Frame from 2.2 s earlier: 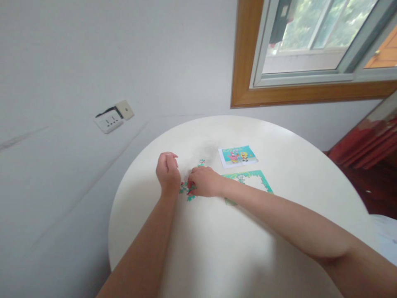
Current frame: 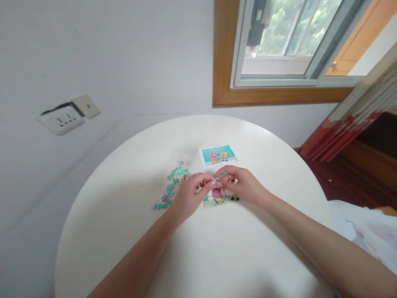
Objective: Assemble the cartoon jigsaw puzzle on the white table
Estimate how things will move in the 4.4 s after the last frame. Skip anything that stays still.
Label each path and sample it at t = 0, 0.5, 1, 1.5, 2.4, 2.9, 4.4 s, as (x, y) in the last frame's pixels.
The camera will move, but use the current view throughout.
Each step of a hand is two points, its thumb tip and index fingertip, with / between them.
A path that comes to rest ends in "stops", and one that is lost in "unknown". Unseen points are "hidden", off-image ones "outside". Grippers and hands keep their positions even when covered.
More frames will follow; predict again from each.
left hand: (214, 183)/(215, 186) (214, 185)/(214, 184) (211, 181)/(210, 184) (211, 179)/(210, 180) (215, 179)/(215, 176) (191, 175)/(194, 172) (165, 166)/(171, 162)
right hand: (221, 185)/(215, 180) (219, 182)/(216, 180) (219, 179)/(218, 180) (230, 176)/(222, 176) (228, 194)/(221, 197) (224, 185)/(217, 179) (186, 199)/(184, 194)

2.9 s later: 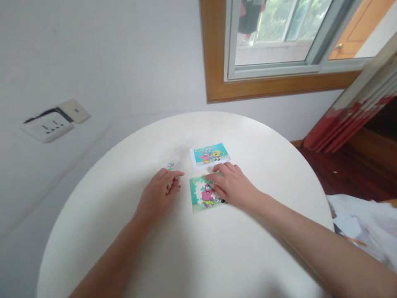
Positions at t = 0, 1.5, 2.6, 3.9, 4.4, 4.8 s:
teal puzzle piece with pink patch: hidden (171, 203) (173, 199) (200, 190) (200, 190) (200, 195)
left hand: (179, 178)/(184, 175) (151, 170)/(158, 165) (170, 197)/(172, 199) (195, 187)/(196, 190) (194, 188)/(194, 189) (192, 192)/(192, 187)
right hand: (214, 187)/(208, 181) (174, 204)/(173, 198) (194, 185)/(188, 181) (212, 194)/(208, 193) (214, 194)/(209, 193) (209, 202)/(203, 200)

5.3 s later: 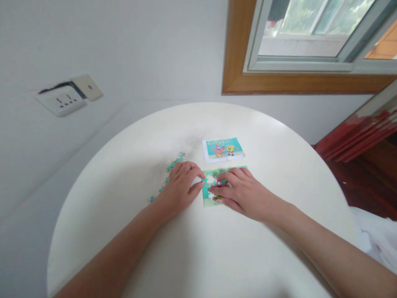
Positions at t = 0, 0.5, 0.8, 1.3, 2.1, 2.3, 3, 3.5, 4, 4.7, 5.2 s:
left hand: (200, 183)/(203, 178) (200, 183)/(203, 179) (200, 183)/(203, 179) (200, 183)/(203, 179) (206, 185)/(204, 179) (206, 184)/(205, 179) (170, 154)/(170, 154) (161, 150)/(162, 150) (203, 191)/(207, 183) stops
right hand: (221, 201)/(212, 194) (223, 194)/(211, 191) (224, 192)/(214, 187) (221, 194)/(213, 188) (224, 189)/(212, 181) (223, 191)/(213, 189) (224, 191)/(211, 186) (222, 189)/(211, 184) (214, 191)/(211, 181) (217, 187)/(211, 185) (216, 188)/(211, 183)

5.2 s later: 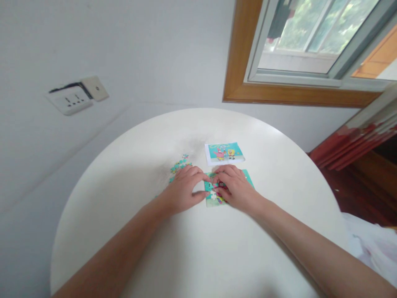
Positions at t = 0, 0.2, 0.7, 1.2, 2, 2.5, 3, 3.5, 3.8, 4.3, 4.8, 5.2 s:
teal puzzle piece with pink patch: (212, 184) (212, 184) (211, 185) (206, 180) (212, 190) (211, 186) (214, 177) (218, 175) (217, 176) (216, 183) stops
left hand: (206, 192)/(209, 182) (207, 192)/(209, 184) (207, 187)/(209, 185) (205, 180)/(204, 181) (208, 189)/(208, 189) (208, 185)/(207, 186) (212, 177)/(210, 178) (215, 176)/(212, 176) (215, 177)/(210, 176) (213, 184)/(209, 180) stops
right hand: (218, 189)/(213, 184) (219, 189)/(213, 184) (217, 191)/(213, 184) (229, 190)/(218, 188) (228, 190)/(219, 189) (230, 185)/(220, 179) (228, 184)/(218, 178) (228, 183)/(221, 177) (228, 182)/(221, 177) (228, 186)/(221, 183) (228, 186)/(222, 185) (232, 184)/(225, 186)

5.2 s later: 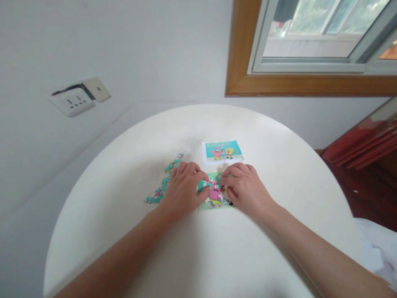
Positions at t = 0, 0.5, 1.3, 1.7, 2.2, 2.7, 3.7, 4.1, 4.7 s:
left hand: (207, 188)/(207, 181) (206, 187)/(206, 181) (205, 184)/(205, 181) (204, 180)/(206, 178) (203, 181)/(206, 181) (201, 182)/(207, 177) (200, 182)/(208, 178) (199, 183)/(209, 183) (183, 168)/(192, 164)
right hand: (227, 186)/(220, 188) (226, 186)/(220, 188) (213, 185)/(208, 183) (217, 183)/(213, 181) (215, 187)/(212, 185) (215, 183)/(213, 181) (229, 182)/(216, 178) (225, 187)/(213, 184) (225, 186)/(213, 181)

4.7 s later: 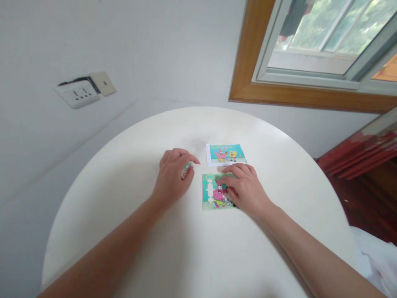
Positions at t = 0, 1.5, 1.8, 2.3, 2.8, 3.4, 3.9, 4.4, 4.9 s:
pink and green puzzle piece: (163, 191) (163, 191) (163, 191) (160, 188) (216, 178) (209, 180) (211, 188) (214, 185) (214, 182)
left hand: (190, 167)/(198, 164) (152, 153)/(159, 146) (152, 152)/(158, 145) (150, 151)/(157, 145) (206, 174)/(209, 174) (209, 181)/(208, 183) (208, 186)/(206, 188) (210, 183)/(208, 185) (210, 182)/(208, 185)
right hand: (229, 187)/(218, 182) (165, 193)/(165, 185) (166, 189)/(164, 188) (164, 193)/(160, 191) (219, 178)/(215, 180) (228, 178)/(223, 179) (222, 189)/(219, 191) stops

